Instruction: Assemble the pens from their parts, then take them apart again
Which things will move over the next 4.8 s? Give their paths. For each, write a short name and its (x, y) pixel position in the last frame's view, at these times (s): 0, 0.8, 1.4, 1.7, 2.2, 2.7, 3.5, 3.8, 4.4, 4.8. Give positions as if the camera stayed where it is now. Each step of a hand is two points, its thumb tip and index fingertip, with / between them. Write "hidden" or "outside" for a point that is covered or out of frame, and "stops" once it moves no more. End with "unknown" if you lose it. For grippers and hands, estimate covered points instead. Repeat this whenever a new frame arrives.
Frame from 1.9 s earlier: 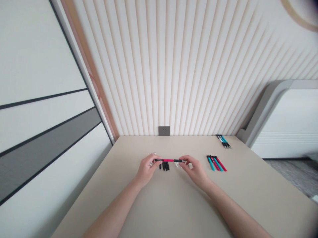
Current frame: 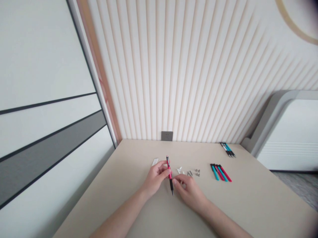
red pen with black grip: (170, 176) (175, 184) (175, 181) (174, 183) (174, 181) (170, 170) (221, 148) stops
left hand: (172, 170)/(171, 163) (177, 181)/(178, 174) (177, 179)/(178, 172) (177, 180)/(178, 173) (177, 179)/(177, 172) (170, 168)/(170, 163) (169, 175)/(173, 177) (170, 177)/(174, 180) stops
right hand: (174, 180)/(173, 186) (174, 186)/(175, 165) (174, 185)/(177, 162) (174, 185)/(175, 166) (174, 184)/(176, 163) (173, 185)/(169, 172) (222, 152)/(221, 155) (224, 154)/(224, 157) (228, 157)/(227, 161) (228, 155)/(228, 159)

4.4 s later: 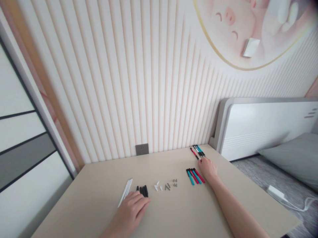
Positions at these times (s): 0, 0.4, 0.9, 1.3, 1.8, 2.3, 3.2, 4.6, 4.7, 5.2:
teal pen barrel: (190, 177) (190, 177) (190, 177) (190, 177) (190, 177) (190, 177) (187, 174) (151, 203) stops
left hand: (146, 203)/(152, 204) (146, 204)/(151, 206) (145, 203)/(149, 204) (133, 191)/(137, 191) (127, 190)/(131, 187) (133, 198)/(136, 187) (134, 198)/(139, 189) (143, 204)/(146, 202) (143, 204)/(147, 202) (140, 204)/(145, 201)
right hand: (201, 161)/(201, 164) (201, 159)/(202, 162) (200, 158)/(201, 161) (200, 158)/(203, 161) (185, 163)/(185, 164) (163, 183)/(160, 182) (187, 174)/(188, 175) (161, 190)/(158, 189) (159, 191)/(157, 190) (158, 194)/(156, 194)

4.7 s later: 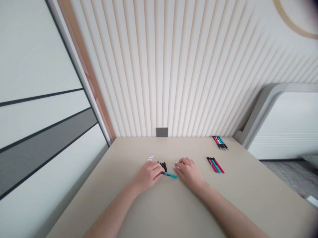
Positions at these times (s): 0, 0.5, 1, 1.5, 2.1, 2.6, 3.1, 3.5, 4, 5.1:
teal pen barrel: (169, 175) (168, 173) (165, 160) (166, 162) (168, 163) (173, 165) (180, 163) (178, 164) stops
left hand: (163, 174)/(166, 173) (160, 173)/(165, 172) (157, 164)/(160, 162) (158, 164)/(161, 163) (160, 165)/(162, 164) (166, 170)/(168, 168) (153, 161)/(155, 162) (146, 163)/(146, 165) (143, 163)/(143, 165) (137, 160)/(140, 162)

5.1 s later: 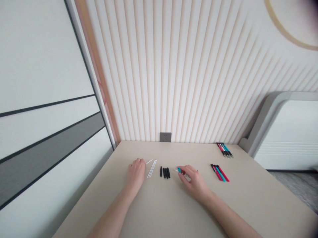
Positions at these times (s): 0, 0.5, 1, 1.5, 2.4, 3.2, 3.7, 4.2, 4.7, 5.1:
teal pen barrel: (180, 171) (178, 174) (176, 178) (173, 177) (168, 170) (167, 172) (166, 169) (162, 165) stops
white ink refill: (148, 163) (162, 165) (165, 166) (176, 166) (179, 168) (178, 172) (178, 171) (175, 164) stops
left hand: (141, 164)/(144, 166) (163, 164)/(164, 164) (165, 166)/(166, 167) (170, 175)/(171, 167) (167, 172)/(171, 170) (165, 174)/(165, 173) (164, 172)/(164, 170) (160, 167)/(160, 166) stops
right hand: (181, 174)/(177, 170) (179, 177)/(175, 174) (176, 181)/(171, 178) (175, 177)/(171, 173) (185, 167)/(182, 165) (181, 171)/(180, 170) (184, 168)/(179, 166) (187, 175)/(186, 172) (187, 175)/(185, 173) (185, 168)/(186, 172)

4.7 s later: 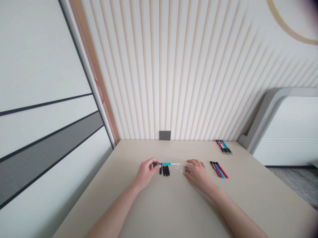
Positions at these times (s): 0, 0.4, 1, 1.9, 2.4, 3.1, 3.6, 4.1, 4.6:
teal pen barrel: (162, 164) (162, 164) (162, 164) (163, 164) (155, 156) (156, 158) (159, 159) stops
white ink refill: (175, 164) (174, 164) (175, 163) (175, 166) (166, 154) (167, 156) (170, 158) stops
black pen grip: (160, 171) (160, 171) (160, 171) (160, 171) (160, 171) (161, 172) (183, 159) stops
small metal spring: hidden (184, 167) (183, 163) (178, 166) (170, 153) (171, 155) (174, 158) stops
left hand: (160, 166)/(160, 165) (160, 165)/(160, 165) (161, 165)/(160, 165) (161, 166)/(161, 165) (152, 158)/(153, 157) (153, 159)/(154, 158) (156, 161)/(157, 161) stops
right hand: (186, 172)/(184, 170) (184, 166)/(185, 170) (185, 164)/(184, 161) (183, 165)/(180, 161) (161, 177)/(159, 169) (166, 175)/(159, 174) (186, 162)/(182, 155) stops

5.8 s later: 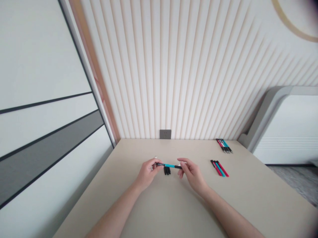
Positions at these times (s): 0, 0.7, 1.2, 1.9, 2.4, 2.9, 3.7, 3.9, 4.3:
silver cone pen tip: hidden hidden hidden (195, 162) (189, 160) (181, 162) (181, 164) stops
right hand: (182, 162)/(177, 161) (179, 165)/(178, 164) (180, 166)/(178, 167) (196, 163)/(195, 162) (190, 158)/(189, 161) (183, 162)/(181, 163) (181, 163)/(180, 168) (184, 161)/(181, 172) (183, 162)/(183, 172)

